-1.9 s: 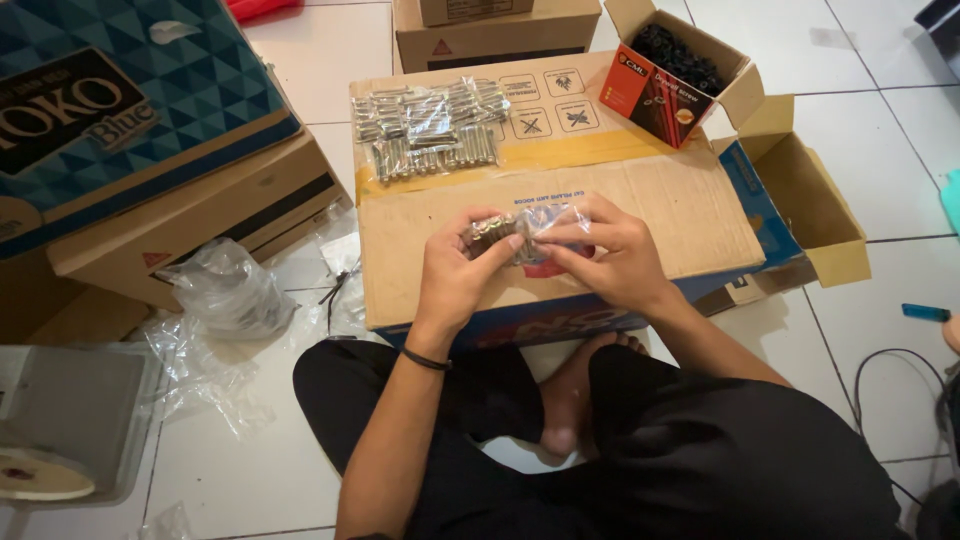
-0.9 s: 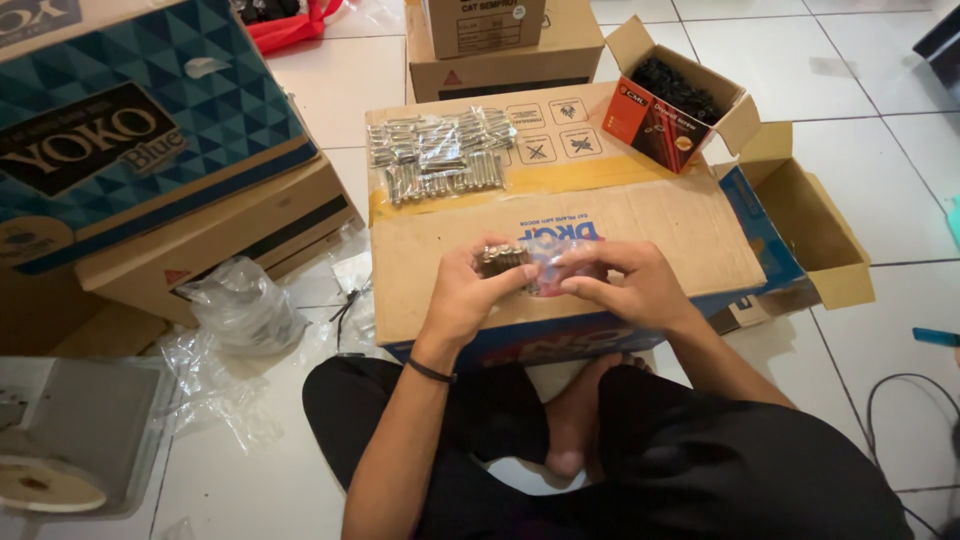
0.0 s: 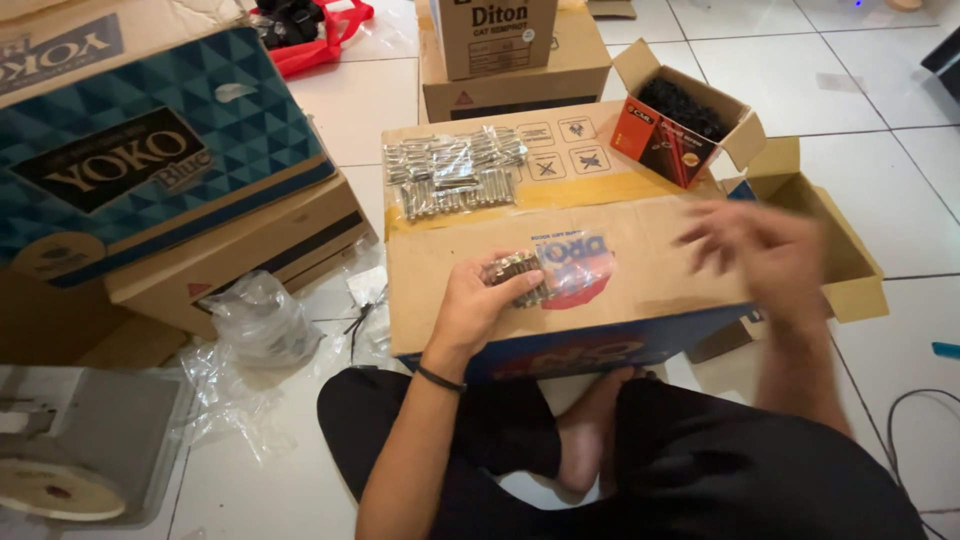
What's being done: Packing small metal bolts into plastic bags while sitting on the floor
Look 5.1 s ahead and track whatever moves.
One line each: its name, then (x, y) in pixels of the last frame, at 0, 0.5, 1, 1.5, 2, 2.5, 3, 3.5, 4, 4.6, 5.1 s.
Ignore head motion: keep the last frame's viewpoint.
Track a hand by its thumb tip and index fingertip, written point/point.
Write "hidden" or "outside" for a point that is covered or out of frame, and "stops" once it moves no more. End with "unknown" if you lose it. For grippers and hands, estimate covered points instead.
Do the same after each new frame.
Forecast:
small metal bolt: hidden hidden hidden hidden (780, 228) (805, 217) (812, 215) (821, 214) (789, 194) (639, 228) (578, 252)
left hand: (538, 278)/(536, 260) (513, 252)/(536, 259) (514, 254)/(536, 260) (515, 258)/(533, 257) (516, 259)/(536, 259) (513, 257)/(533, 257) (515, 256)/(534, 257) (511, 253)/(531, 253) (509, 253)/(533, 256) (517, 251)/(535, 250) (524, 261)/(528, 248)
right hand: (713, 213)/(688, 220) (777, 236)/(776, 236) (770, 261)/(768, 259) (770, 257)/(763, 254) (780, 230)/(780, 244) (800, 223)/(802, 212) (806, 222)/(808, 206) (809, 220)/(823, 207) (771, 195)/(776, 186) (608, 237)/(623, 216) (593, 267)/(578, 245)

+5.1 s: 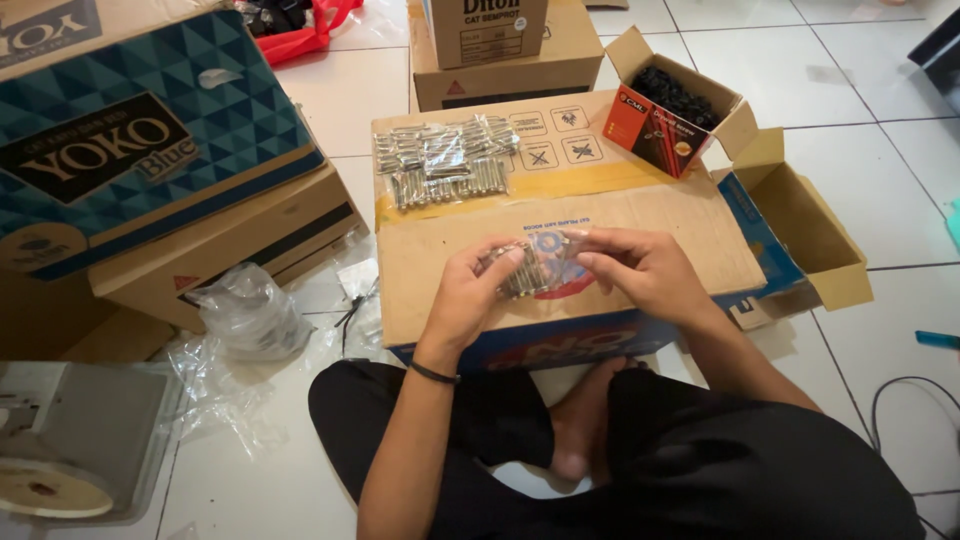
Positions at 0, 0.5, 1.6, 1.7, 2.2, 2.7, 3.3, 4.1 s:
small metal bolt: hidden hidden hidden hidden hidden hidden (784, 216) (823, 185)
left hand: (516, 251)/(520, 238) (532, 270)/(520, 236) (496, 245)/(514, 237) stops
right hand: (586, 256)/(571, 234) (575, 252)/(574, 230) (748, 163)/(748, 159) (792, 161)/(792, 152) (759, 246)/(756, 241) (754, 245)/(760, 256) (778, 213)/(780, 217) (843, 192)/(837, 194)

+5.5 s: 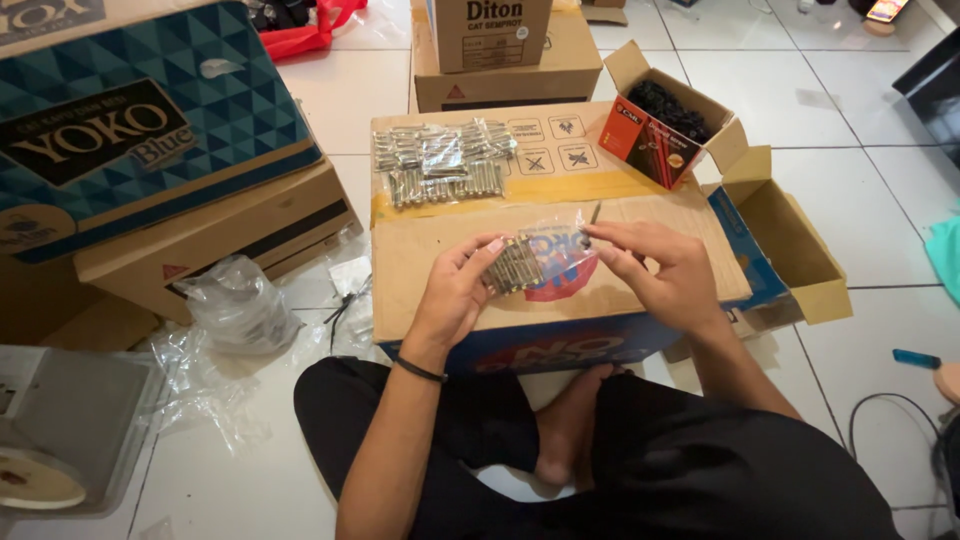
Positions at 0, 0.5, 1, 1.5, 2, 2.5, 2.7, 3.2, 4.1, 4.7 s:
small metal bolt: (593, 219) (576, 234) (549, 262) hidden hidden hidden hidden hidden hidden hidden
right hand: (598, 248)/(588, 224) (600, 244)/(583, 235) (570, 262)/(566, 258) (553, 273)/(544, 261) (566, 284)/(567, 272) (801, 193)/(792, 195) (760, 264)/(756, 260) (754, 269)/(744, 261) (760, 232)/(760, 235) (761, 243)/(759, 239)

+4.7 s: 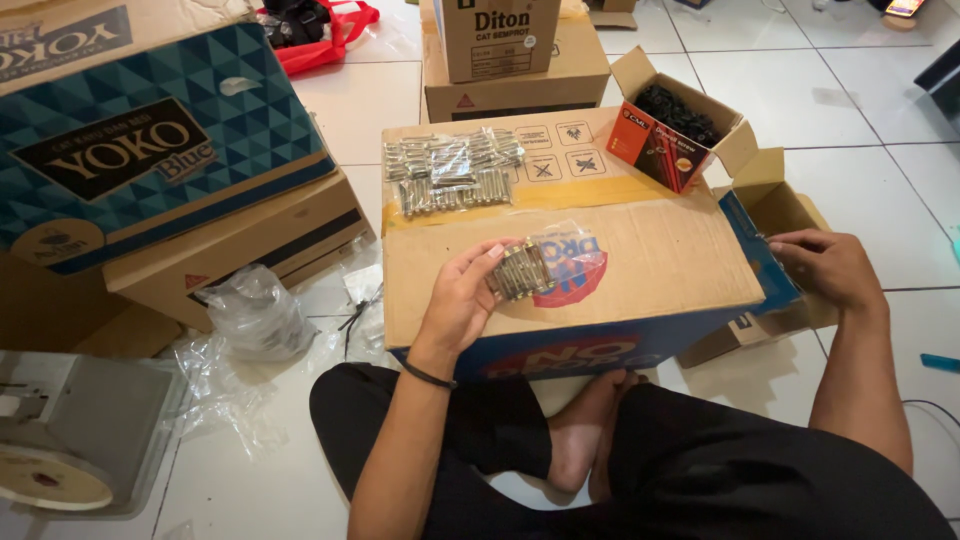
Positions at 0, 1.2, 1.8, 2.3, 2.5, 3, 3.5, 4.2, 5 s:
small metal bolt: (770, 240) (765, 185) (618, 217) (558, 261) hidden hidden hidden hidden hidden
right hand: (771, 247)/(769, 243) (759, 197)/(784, 159) (598, 228)/(614, 201) (578, 264)/(563, 236) (570, 278)/(556, 240) (604, 253)/(595, 251) (786, 236)/(772, 231) (769, 266)/(757, 266) (796, 218)/(802, 212)

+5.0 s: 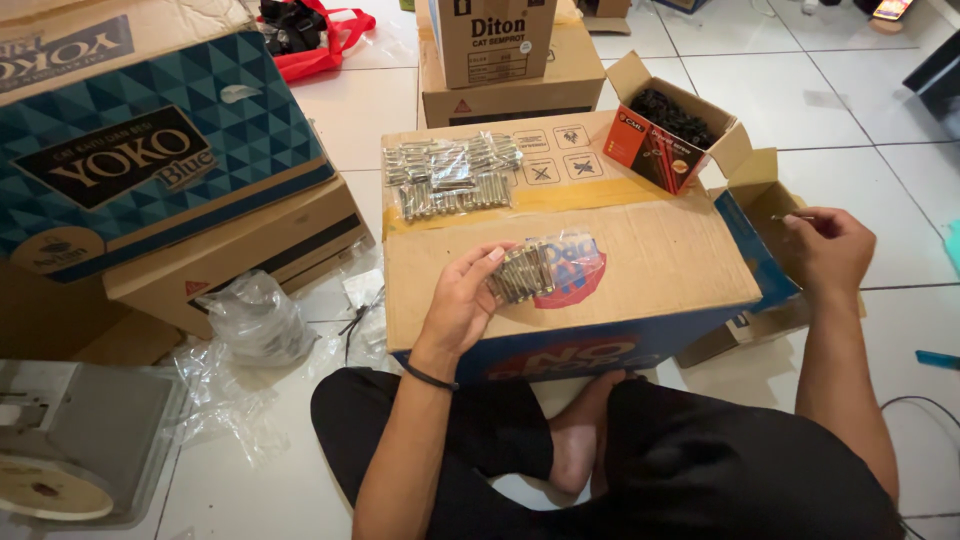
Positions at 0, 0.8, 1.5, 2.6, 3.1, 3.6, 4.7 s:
clear plastic bag of bolts: (537, 270) (536, 270) (534, 270) (525, 273) (522, 280) (516, 277) (538, 279)
small metal bolt: (786, 218) (615, 229) (566, 252) hidden hidden hidden hidden
left hand: (499, 255)/(516, 247) (499, 254)/(512, 244) (501, 254)/(514, 245) (529, 276)/(521, 245) (525, 272)/(517, 251) (516, 261)/(504, 238) (534, 277)/(518, 248)
right hand: (789, 219)/(794, 213) (613, 236)/(640, 205) (592, 239)/(573, 259) (554, 264)/(550, 257) (552, 268)/(550, 253) (537, 274)/(536, 261) (550, 275)/(550, 256)

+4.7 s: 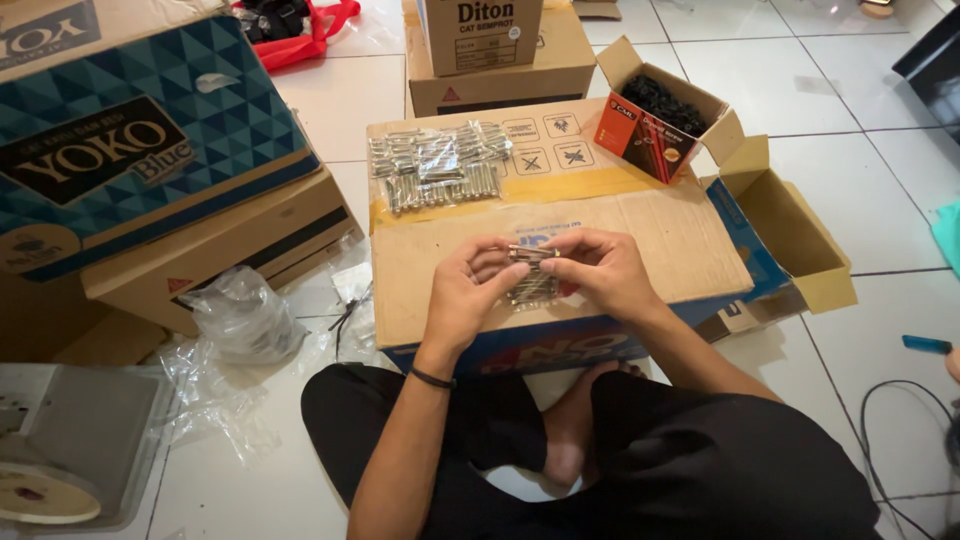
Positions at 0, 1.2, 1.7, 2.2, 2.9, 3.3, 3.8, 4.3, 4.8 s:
left hand: (527, 270)/(510, 241) (522, 258)/(514, 242) (527, 270)/(518, 246) (519, 277)/(523, 283) (529, 278)/(520, 258) (479, 209)/(474, 189) (447, 178)/(442, 142) (449, 180)/(438, 146) (453, 168)/(432, 132)
right hand: (544, 268)/(544, 248) (551, 262)/(549, 244) (549, 267)/(550, 244) (548, 277)/(557, 264) (543, 283)/(547, 260) (552, 268)/(556, 256) stops

